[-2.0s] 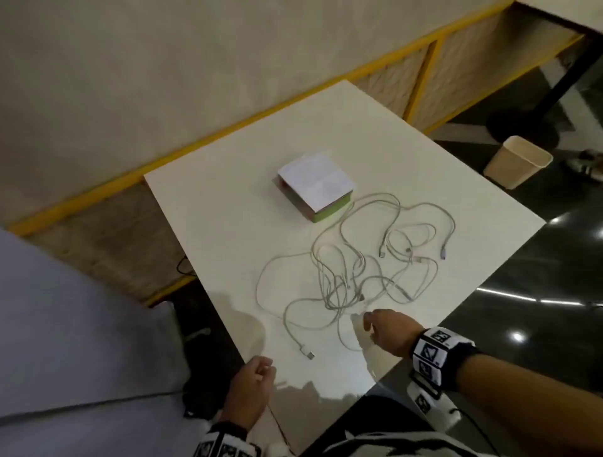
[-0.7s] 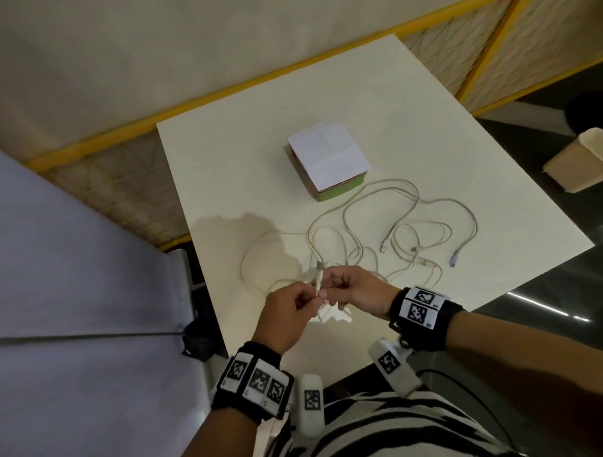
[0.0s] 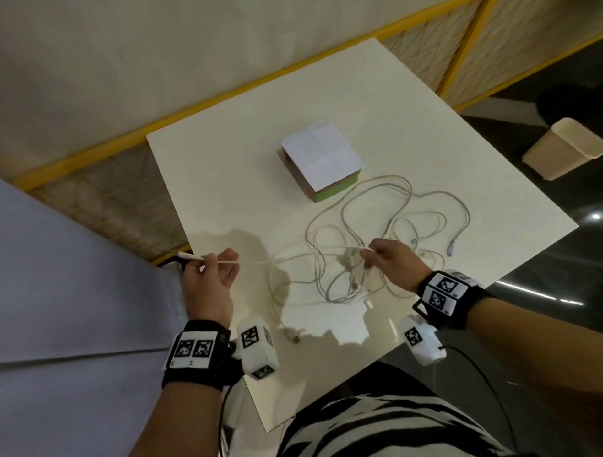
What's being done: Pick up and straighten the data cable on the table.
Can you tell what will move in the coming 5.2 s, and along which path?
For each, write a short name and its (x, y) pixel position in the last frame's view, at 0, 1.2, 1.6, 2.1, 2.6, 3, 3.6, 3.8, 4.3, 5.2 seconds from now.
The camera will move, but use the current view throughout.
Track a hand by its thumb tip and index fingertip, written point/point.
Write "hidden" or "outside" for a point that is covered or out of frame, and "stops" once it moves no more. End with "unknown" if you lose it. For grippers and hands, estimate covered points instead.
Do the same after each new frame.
bunch of white data cables: (347, 253) (340, 246) (344, 242) (356, 236) (361, 246) (370, 255) (362, 248) (361, 241) (365, 228) (352, 242)
left hand: (209, 253)/(214, 257) (124, 183)/(148, 195) (232, 241)/(229, 242) (260, 220)/(263, 233) (259, 242)/(260, 253) (228, 260)/(237, 259) (234, 248)/(251, 255) (257, 247)/(264, 257) (306, 263)/(311, 266) (220, 229)/(234, 229)
right hand: (363, 249)/(369, 264) (353, 258)/(362, 273) (341, 212)/(338, 227) (296, 255)/(302, 258) (402, 231)/(415, 241) (459, 226)/(461, 223) (376, 289)/(372, 280) (360, 272)/(355, 267) (301, 252)/(296, 251) (355, 271)/(343, 266)

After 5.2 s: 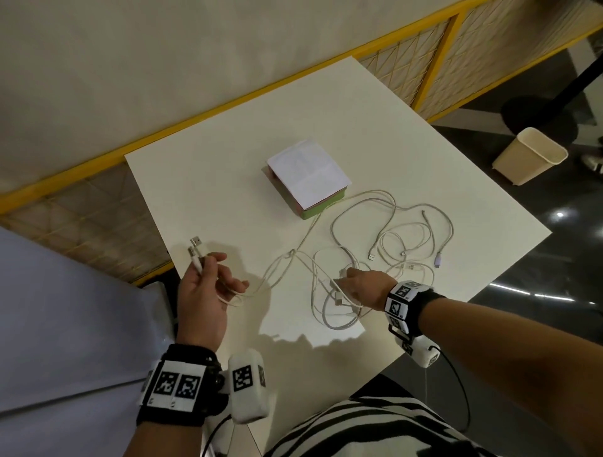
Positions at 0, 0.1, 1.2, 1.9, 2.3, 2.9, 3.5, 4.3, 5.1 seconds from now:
bunch of white data cables: (344, 259) (345, 258) (339, 265) (342, 262) (355, 242) (330, 257) (355, 247) (352, 249) (346, 244)
left hand: (211, 257)/(227, 257) (212, 256)/(227, 256) (228, 264)/(243, 266) (273, 249)/(269, 258) (284, 224)/(294, 234) (146, 224)/(168, 241) (300, 233)/(303, 251) (206, 221)/(224, 230) (169, 235)/(159, 265)
right hand: (349, 289)/(335, 283) (348, 291)/(332, 284) (360, 265)/(354, 260) (336, 239)/(335, 240) (293, 257)/(289, 251) (361, 251)/(376, 262) (305, 242)/(298, 239) (418, 215)/(424, 226) (243, 279)/(256, 288)

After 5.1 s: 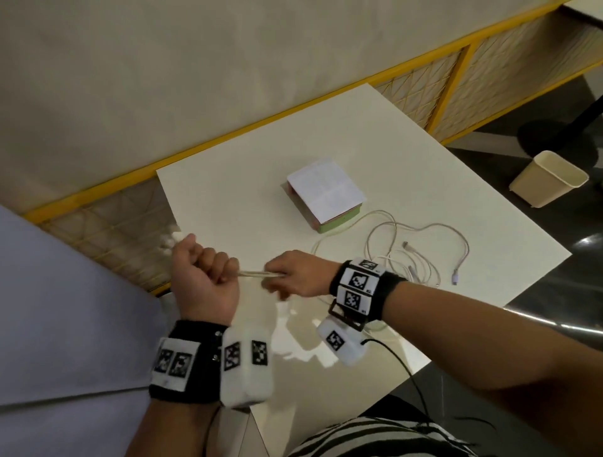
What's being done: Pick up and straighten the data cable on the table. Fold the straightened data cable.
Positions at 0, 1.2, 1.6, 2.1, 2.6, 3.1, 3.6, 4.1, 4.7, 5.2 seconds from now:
bunch of white data cables: (363, 254) (340, 250) (342, 245) (340, 242) (359, 253) (374, 279) (389, 273) stops
left hand: (200, 239)/(191, 266) (197, 223)/(209, 233) (172, 241)/(179, 251) (181, 253)/(190, 261) (201, 264)/(213, 272) (250, 277)/(266, 284) (258, 291)/(269, 298) (266, 289)/(276, 295) (267, 290)/(277, 297) (272, 279)/(281, 287)
right hand: (264, 284)/(275, 293) (345, 254)/(373, 263) (381, 248)/(393, 263) (390, 227)/(420, 234) (459, 215)/(470, 217) (456, 228)/(459, 228) (444, 269)/(457, 274) (458, 258)/(463, 262) (435, 258)/(443, 256) (466, 234)/(467, 248)

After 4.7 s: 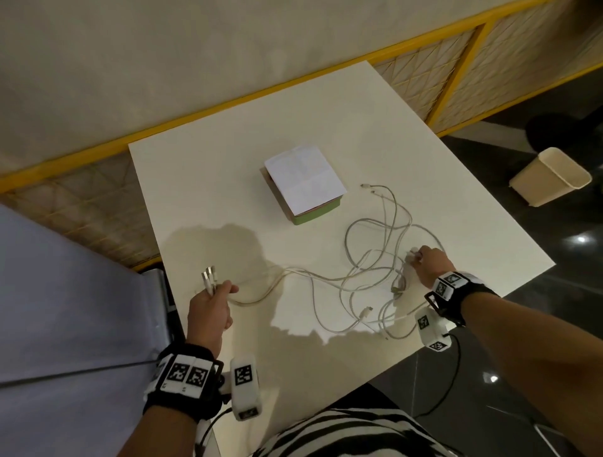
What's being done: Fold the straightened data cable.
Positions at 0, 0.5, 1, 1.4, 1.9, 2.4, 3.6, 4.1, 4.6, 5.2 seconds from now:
bunch of white data cables: (356, 274) (353, 272) (358, 263) (346, 269) (339, 267) (331, 272) (291, 265) (287, 260) (277, 265) (293, 275)
left hand: (227, 284)/(236, 292) (232, 273)/(241, 282) (240, 242)/(265, 259) (228, 253)/(240, 267) (236, 252)/(243, 263) (181, 238)/(196, 253) (112, 226)/(127, 239) unknown
right hand: (412, 259)/(421, 257) (442, 239)/(442, 253) (282, 258)/(279, 259) (255, 284)/(250, 276) (241, 251)/(228, 257) (264, 280)/(284, 290) (374, 269)/(395, 276) (406, 252)/(419, 265) (410, 237)/(418, 247) (291, 244)/(295, 247)

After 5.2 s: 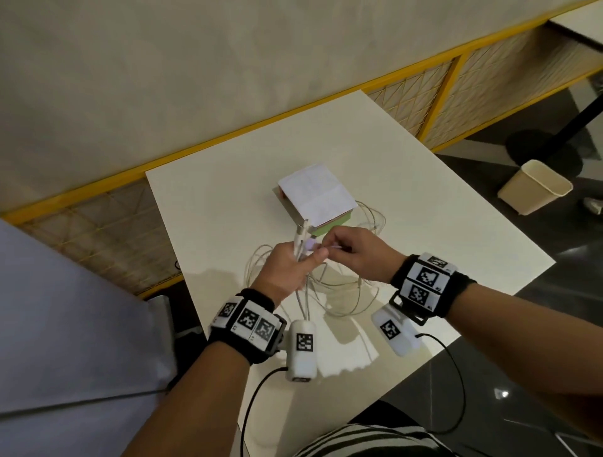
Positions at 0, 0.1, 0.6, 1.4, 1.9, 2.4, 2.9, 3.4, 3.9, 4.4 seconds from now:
bunch of white data cables: (325, 281) (324, 281) (319, 278) (313, 288) (312, 292) (302, 299) (261, 298) (316, 280) (292, 285) (297, 280)
left hand: (324, 249)/(324, 251) (321, 248)/(321, 265) (238, 226)/(246, 243) (287, 237)/(294, 248) (168, 238)/(181, 254) (192, 243)/(208, 259) (162, 265)/(168, 283) (228, 267)/(245, 275) (191, 262)/(210, 263) (288, 261)/(304, 263)
right hand: (322, 252)/(325, 254) (324, 253)/(330, 255) (385, 250)/(393, 257) (292, 249)/(293, 253) (414, 255)/(397, 238) (232, 302)/(218, 263) (238, 305)/(275, 309) (241, 292)/(263, 307) (296, 285)/(320, 298) (295, 282)/(303, 284)

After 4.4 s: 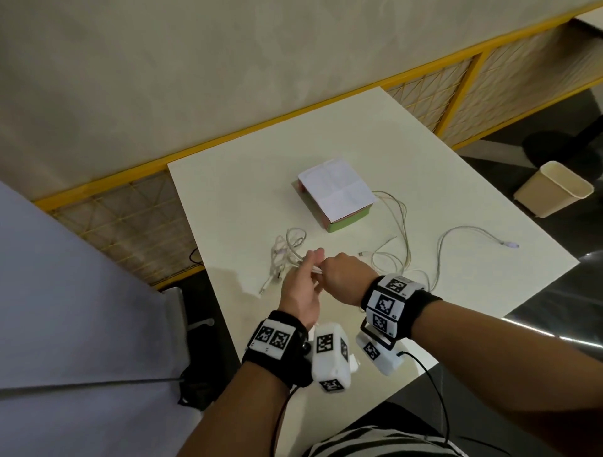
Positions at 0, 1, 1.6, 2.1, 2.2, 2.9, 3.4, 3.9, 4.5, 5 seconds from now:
bunch of white data cables: (320, 269) (327, 242) (327, 261) (318, 260) (321, 259) (326, 260) (296, 262) (297, 261) (322, 261) (343, 266)
left hand: (312, 251)/(328, 253) (242, 238)/(277, 244) (285, 231)/(288, 240) (216, 241)/(202, 246) (210, 240)/(199, 245) (211, 243)/(206, 246) (252, 244)/(249, 248) (264, 234)/(263, 248) (221, 252)/(217, 264) (254, 264)/(246, 279)
right hand: (318, 272)/(325, 274) (355, 257)/(370, 270) (343, 266)/(356, 277) (405, 266)/(416, 281) (410, 263)/(426, 282) (434, 264)/(456, 280) (338, 269)/(335, 222) (301, 272)/(318, 260) (410, 254)/(423, 261) (405, 294)/(396, 230)

